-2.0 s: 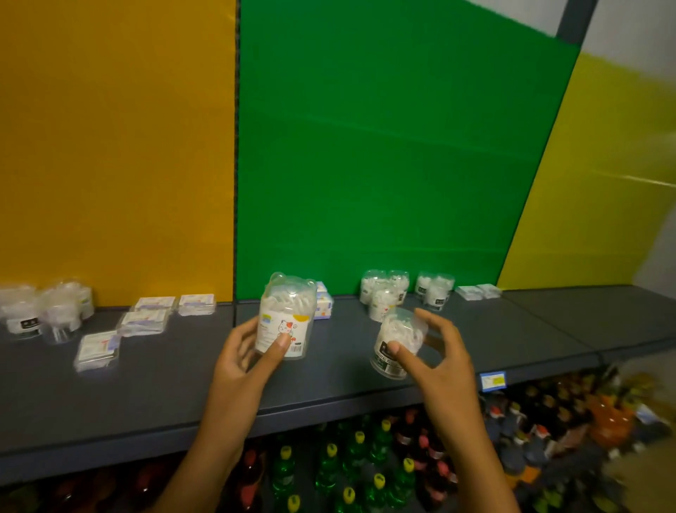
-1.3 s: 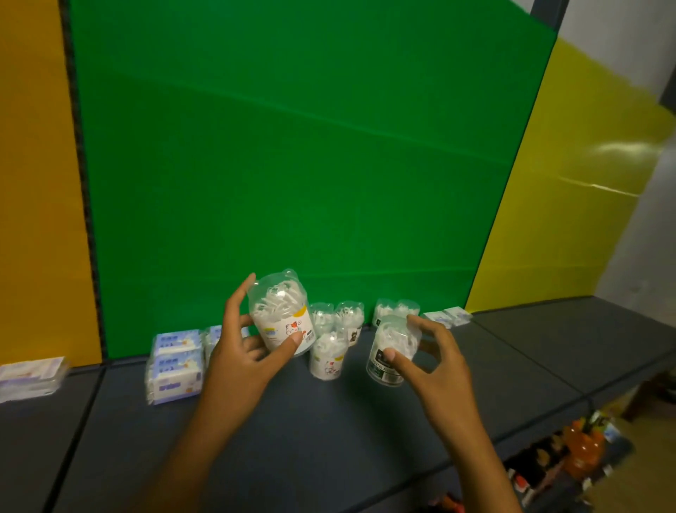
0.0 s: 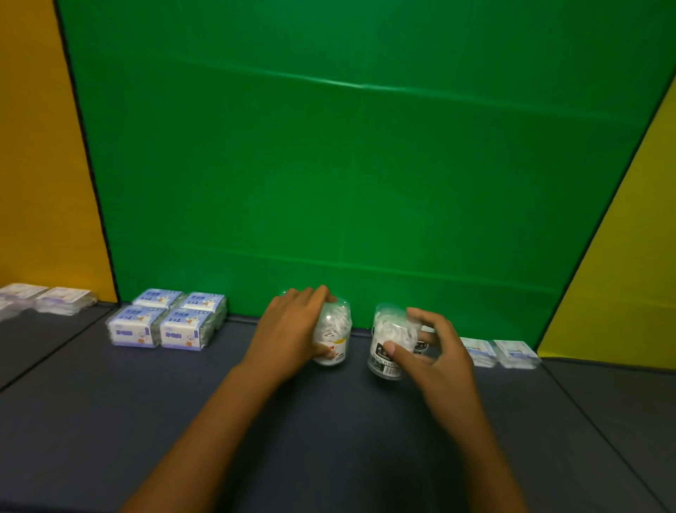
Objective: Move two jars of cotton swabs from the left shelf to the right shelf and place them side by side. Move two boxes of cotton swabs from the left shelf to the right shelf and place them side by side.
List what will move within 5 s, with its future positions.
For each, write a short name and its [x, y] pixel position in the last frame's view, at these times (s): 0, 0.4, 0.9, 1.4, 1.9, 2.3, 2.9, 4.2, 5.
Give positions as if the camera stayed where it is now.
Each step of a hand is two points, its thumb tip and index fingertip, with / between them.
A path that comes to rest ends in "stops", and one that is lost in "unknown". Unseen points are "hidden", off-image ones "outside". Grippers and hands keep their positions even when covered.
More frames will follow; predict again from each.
domed cotton swab jar with white and yellow label: [332, 333] [333, 348] stops
clear cotton swab jar with black label: [393, 345] [395, 336] [431, 330] [435, 343] [430, 355] [420, 358] stops
left hand: [335, 354]/[331, 301] [333, 359]/[334, 309] [369, 333]/[358, 297] [397, 327]/[385, 302] [404, 333]/[392, 306] [364, 341]/[349, 306] [101, 466]/[83, 408] outside outside
right hand: [386, 347]/[404, 313] [390, 337]/[408, 306] [427, 329]/[446, 300] [435, 350]/[444, 321] [430, 361]/[433, 330] [408, 336]/[413, 304] [190, 424]/[220, 364] outside outside

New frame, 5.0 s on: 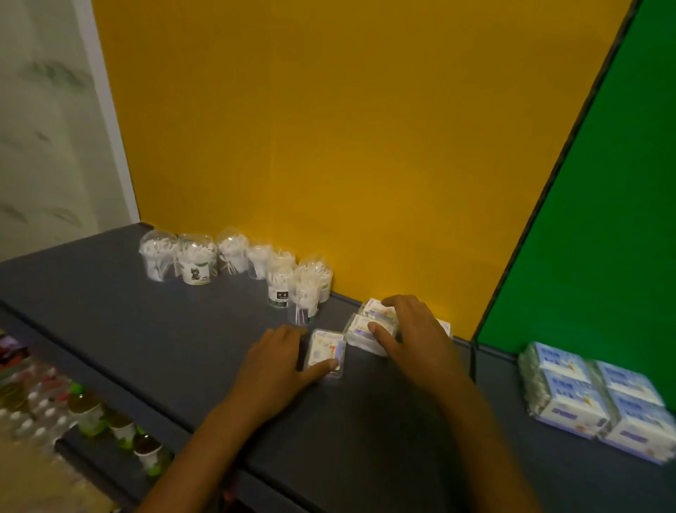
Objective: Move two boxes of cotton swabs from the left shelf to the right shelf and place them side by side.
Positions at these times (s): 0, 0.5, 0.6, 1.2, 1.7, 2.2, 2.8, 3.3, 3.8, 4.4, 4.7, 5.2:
flat clear box of cotton swabs: [325, 352] [331, 349] [332, 345] [314, 328] [308, 325] [396, 378] outside outside outside outside outside outside
flat clear box of cotton swabs: [369, 334] [369, 334] [369, 334] [371, 333] [369, 339] [517, 401] hidden hidden hidden hidden outside outside
left hand: [336, 362]/[312, 330] [336, 367]/[329, 323] [330, 366]/[324, 319] [299, 330]/[302, 312] [298, 339]/[294, 305] [385, 409]/[368, 351] outside unknown
right hand: [369, 321]/[381, 298] [380, 322]/[390, 303] [381, 323]/[391, 304] [375, 336]/[386, 313] [366, 357]/[385, 326] [537, 426]/[556, 387] unknown

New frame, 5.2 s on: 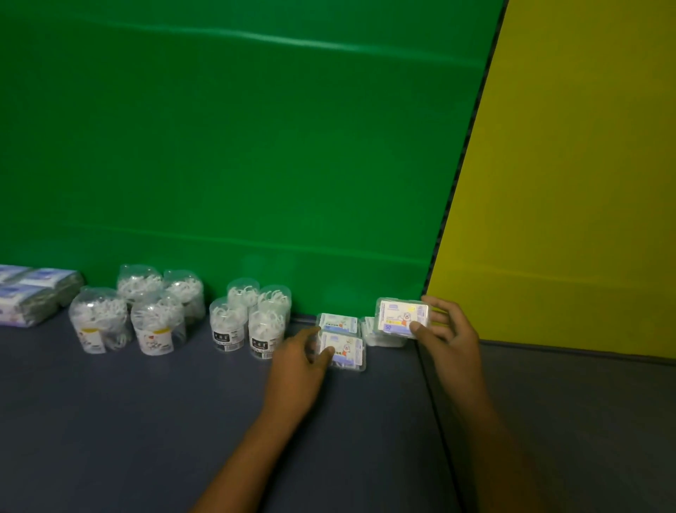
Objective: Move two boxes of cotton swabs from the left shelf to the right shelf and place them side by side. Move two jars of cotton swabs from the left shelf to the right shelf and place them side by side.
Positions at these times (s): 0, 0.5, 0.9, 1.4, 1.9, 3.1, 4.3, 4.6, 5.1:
flat clear box of cotton swabs: [402, 317] [401, 320] [403, 349] [392, 354] hidden hidden hidden hidden hidden
left hand: [331, 346]/[321, 327] [337, 342]/[321, 332] [344, 356]/[333, 333] [347, 359]/[335, 332] [266, 354]/[251, 316] outside outside outside outside
right hand: [411, 324]/[422, 298] [413, 323]/[420, 303] [415, 342]/[417, 327] [404, 348]/[411, 337] [337, 335]/[349, 300] outside outside outside outside

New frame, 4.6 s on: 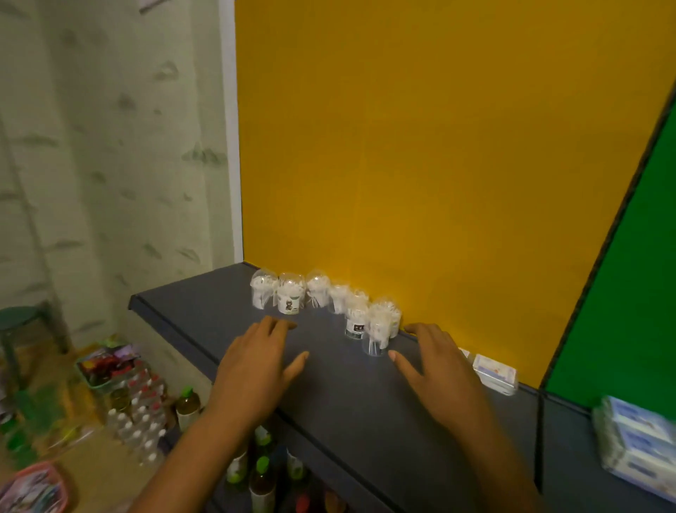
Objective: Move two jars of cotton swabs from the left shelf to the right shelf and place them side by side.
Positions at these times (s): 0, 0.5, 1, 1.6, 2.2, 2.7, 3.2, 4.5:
clear cotton swab jar with black label: [357, 322] [357, 322] [357, 321] [340, 295] [338, 309] [332, 359] [384, 437] hidden
clear cotton swab jar with black label: [377, 332] [377, 332] [377, 332] [378, 335] [392, 339] [433, 399] outside hidden
left hand: [310, 347]/[296, 314] [336, 320]/[328, 297] [364, 330]/[350, 309] [338, 300]/[333, 288] [336, 319]/[333, 304] [325, 379]/[326, 356] [378, 483]/[377, 429] unknown
right hand: [391, 348]/[404, 325] [385, 323]/[398, 306] [383, 324]/[394, 308] [380, 343]/[384, 311] [379, 338]/[402, 309] [417, 396]/[453, 369] outside unknown

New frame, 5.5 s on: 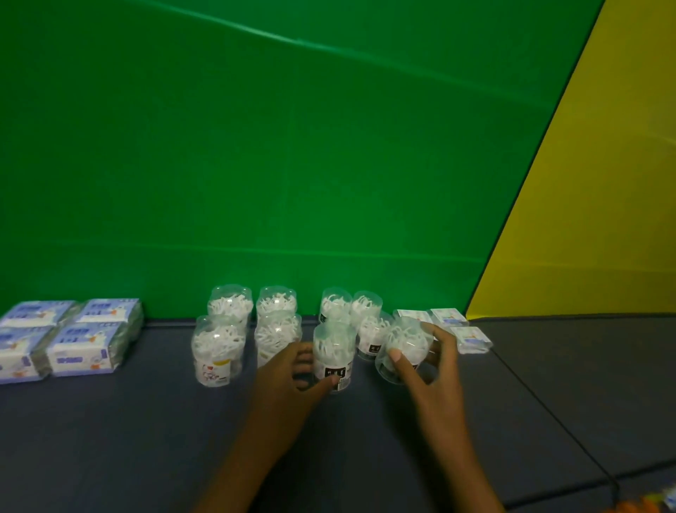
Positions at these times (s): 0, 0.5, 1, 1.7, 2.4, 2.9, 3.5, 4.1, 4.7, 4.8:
clear cotton swab jar with black label: [334, 356] [352, 362] [356, 364] [356, 364] [356, 364] [356, 364] hidden hidden hidden hidden
clear cotton swab jar with black label: [404, 350] [415, 343] [403, 354] [397, 362] [393, 367] [393, 367] hidden hidden hidden hidden
left hand: [336, 381]/[322, 348] [355, 381]/[346, 352] [350, 394]/[328, 359] [333, 405]/[313, 379] [131, 505]/[92, 449] unknown
right hand: [392, 354]/[419, 323] [403, 346]/[423, 315] [389, 360]/[412, 326] [384, 367]/[402, 339] [281, 441]/[296, 363] unknown

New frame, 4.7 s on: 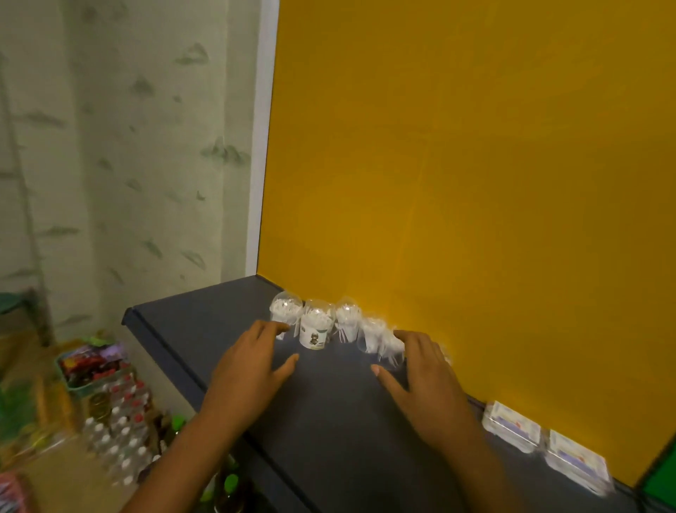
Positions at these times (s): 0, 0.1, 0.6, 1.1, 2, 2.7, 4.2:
domed cotton swab jar with cartoon label: [316, 325] [316, 325] [317, 327] [328, 321] [374, 341] [406, 374] hidden
clear domed cotton swab jar: [445, 360] [445, 360] [445, 360] [436, 362] [422, 366] [491, 411] hidden
left hand: [300, 352]/[289, 321] [299, 344]/[290, 316] [321, 328]/[313, 288] [332, 325]/[321, 290] [369, 332]/[364, 305] [404, 369]/[397, 338] unknown
right hand: [371, 362]/[393, 326] [364, 355]/[384, 323] [356, 347]/[374, 321] [377, 339]/[393, 316] [420, 361]/[428, 332] [476, 389]/[520, 382] unknown

